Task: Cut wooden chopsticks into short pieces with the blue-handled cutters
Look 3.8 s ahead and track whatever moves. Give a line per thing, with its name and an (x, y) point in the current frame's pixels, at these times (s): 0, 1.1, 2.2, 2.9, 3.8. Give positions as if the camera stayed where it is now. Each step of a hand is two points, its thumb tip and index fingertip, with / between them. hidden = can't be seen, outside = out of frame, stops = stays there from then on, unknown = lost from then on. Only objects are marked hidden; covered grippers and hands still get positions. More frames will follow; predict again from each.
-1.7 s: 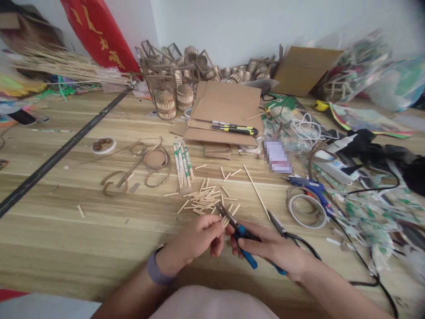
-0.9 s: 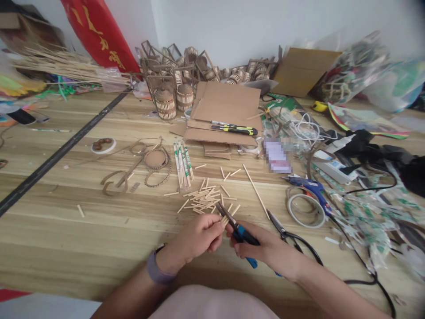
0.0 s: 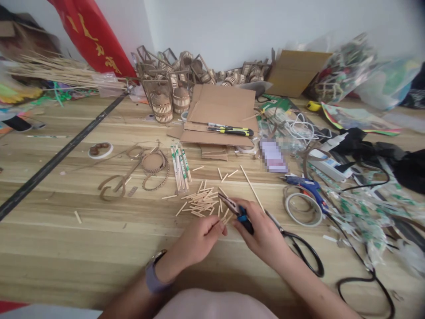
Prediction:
blue-handled cutters: (240, 214) (230, 222) (256, 187) (252, 191) (246, 191)
bare wooden chopstick: (253, 191) (253, 191) (252, 187) (243, 187) (242, 188)
short wooden chopstick section: (226, 222) (221, 228) (227, 211) stops
left hand: (225, 222)/(224, 237) (231, 218)/(230, 235) (206, 205)/(213, 197) (224, 220)/(225, 224) (225, 223)/(226, 228)
right hand: (236, 218)/(230, 205) (229, 227)/(223, 223) (257, 195)/(257, 192) (252, 199)/(253, 193) (255, 198)/(252, 196)

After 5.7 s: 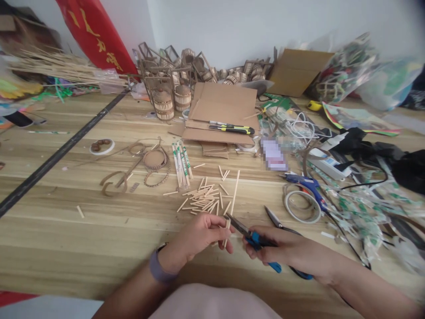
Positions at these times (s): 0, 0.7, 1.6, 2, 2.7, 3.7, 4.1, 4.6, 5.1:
blue-handled cutters: (253, 238) (244, 235) (244, 234) (242, 234) (241, 223) (231, 208) (249, 208) (229, 219) (220, 216)
bare wooden chopstick: (233, 206) (236, 213) (236, 211) (236, 212) (232, 192) (246, 202) (244, 205) (233, 207) (218, 192)
left hand: (235, 232)/(235, 237) (236, 237)/(234, 247) (235, 230)/(234, 241) (236, 229)/(233, 240) (224, 211)/(226, 224) (216, 217)/(218, 226) (224, 208)/(222, 223) (231, 220)/(227, 232) (221, 211)/(221, 213)
right hand: (254, 256)/(249, 255) (250, 255)/(236, 247) (243, 252)/(236, 245) (244, 254)/(236, 245) (237, 235)/(234, 234) (228, 212)/(226, 207) (234, 212)/(239, 212) (226, 225)/(217, 206) (215, 224)/(215, 202)

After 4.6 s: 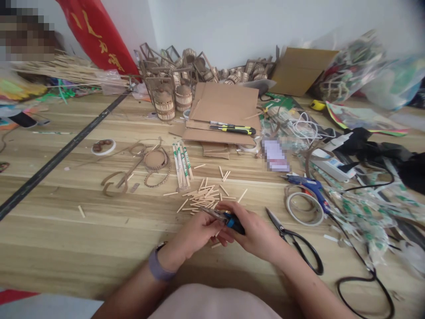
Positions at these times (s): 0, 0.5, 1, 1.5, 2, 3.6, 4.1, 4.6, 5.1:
blue-handled cutters: (229, 221) (221, 217) (246, 220) (243, 230) (238, 227) (237, 229) (238, 229) (257, 210) (230, 211)
bare wooden chopstick: (234, 208) (219, 193) (220, 194) (230, 205) (231, 211) (231, 211) (232, 210) (229, 200) (236, 211)
left hand: (232, 222)/(228, 234) (221, 213)/(222, 215) (222, 207)/(223, 219) (230, 218)/(230, 231) (232, 221)/(231, 235) (227, 218)/(227, 233) (227, 220)/(224, 237) (218, 210)/(219, 224) (214, 217)/(218, 220)
right hand: (226, 227)/(217, 207) (215, 225)/(216, 203) (237, 227)/(235, 224) (237, 243)/(236, 244) (232, 241)/(232, 248) (234, 244)/(232, 244) (232, 242)/(228, 242) (245, 211)/(244, 208) (229, 214)/(228, 214)

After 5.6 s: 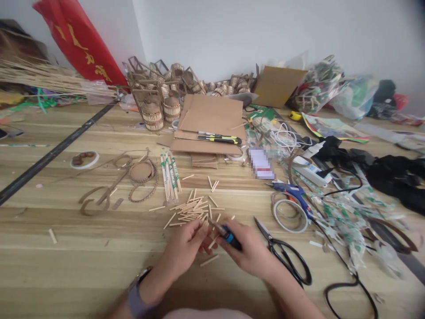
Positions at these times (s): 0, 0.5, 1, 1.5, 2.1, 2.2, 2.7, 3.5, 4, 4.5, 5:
blue-handled cutters: (227, 236) (224, 235) (222, 231) (215, 233) (213, 237) (213, 236) (238, 245) (226, 243) stops
bare wooden chopstick: (222, 234) (209, 238) (204, 220) (207, 218) (204, 217) (203, 217) (212, 224) (216, 231) (216, 228) (215, 228) (212, 230)
left hand: (209, 224)/(207, 237) (221, 238)/(218, 250) (211, 222)/(213, 232) (210, 222)/(213, 229) (206, 222)/(208, 234) (206, 222)/(208, 235) (212, 226)/(215, 243) (217, 234)/(219, 253) (219, 234)/(218, 252) (217, 233)/(215, 248) (214, 229)/(212, 251)
right hand: (220, 239)/(217, 240) (221, 239)/(213, 232) (208, 240)/(212, 220) (206, 240)/(209, 221) (210, 253)/(204, 241) (213, 260)/(204, 242) (244, 272)/(229, 255) (233, 268)/(218, 252) (235, 266)/(221, 261) (233, 266)/(219, 263) (229, 269)/(217, 256)

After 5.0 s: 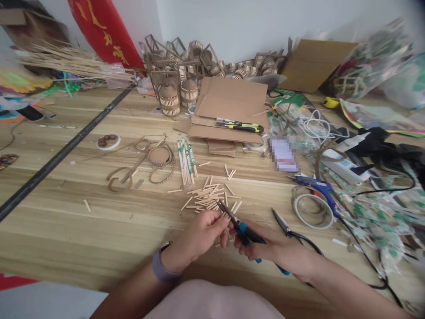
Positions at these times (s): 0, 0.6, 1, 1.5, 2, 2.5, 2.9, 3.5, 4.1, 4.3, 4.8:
blue-handled cutters: (241, 229) (240, 228) (270, 218) (240, 215) (235, 212) (234, 212) (260, 212) (248, 207) (232, 221) (232, 223) (271, 194)
bare wooden chopstick: (230, 215) (230, 214) (223, 203) (228, 216) (226, 213) (225, 213) (246, 214) (232, 215) hidden hidden hidden
left hand: (234, 215)/(230, 235) (231, 215)/(227, 233) (223, 206)/(221, 221) (225, 219)/(229, 220) (219, 215)/(221, 217) (216, 216)/(219, 220) (227, 209)/(226, 225) (236, 218)/(230, 227) (231, 212)/(230, 215) (230, 210)/(226, 218) (209, 199)/(213, 203)
right hand: (247, 253)/(234, 240) (245, 247)/(234, 240) (252, 218)/(247, 213) (233, 215)/(235, 213) (229, 211)/(233, 212) (230, 214)/(231, 213) (240, 212)/(242, 221) (239, 208)/(240, 196) (219, 225)/(221, 215) (215, 229)/(220, 217) (255, 198)/(260, 201)

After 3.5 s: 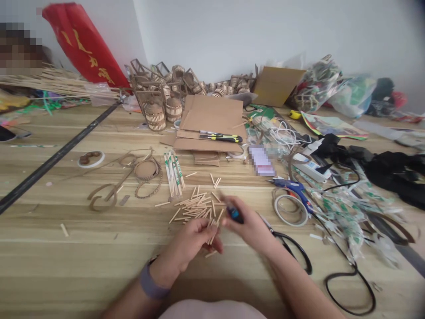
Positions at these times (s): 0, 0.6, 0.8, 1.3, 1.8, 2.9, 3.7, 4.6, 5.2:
blue-handled cutters: (233, 212) (219, 228) (219, 229) (251, 197) (216, 238) (233, 206) (237, 212) (261, 196) (236, 210)
green and white chopstick wrapper: hidden hidden hidden hidden hidden (170, 171) (224, 217) (254, 200) (243, 188)
long wooden chopstick: hidden hidden hidden hidden hidden hidden (235, 194) (185, 211) (227, 206)
long wooden chopstick: hidden hidden hidden hidden hidden hidden (236, 195) (186, 212) (230, 210)
left hand: (222, 223)/(218, 234) (217, 218)/(217, 222) (216, 216)/(214, 225) (197, 208)/(201, 212) (184, 236)/(184, 246) (169, 184)/(167, 190) (220, 228)/(222, 243) (167, 180)/(172, 192) (206, 199)/(211, 211)
right hand: (224, 214)/(225, 202) (208, 234)/(208, 223) (204, 238)/(208, 225) (238, 202)/(242, 205) (218, 249)/(216, 239) (226, 207)/(228, 209) (228, 201)/(229, 213) (259, 199)/(258, 193) (227, 208)/(234, 217)

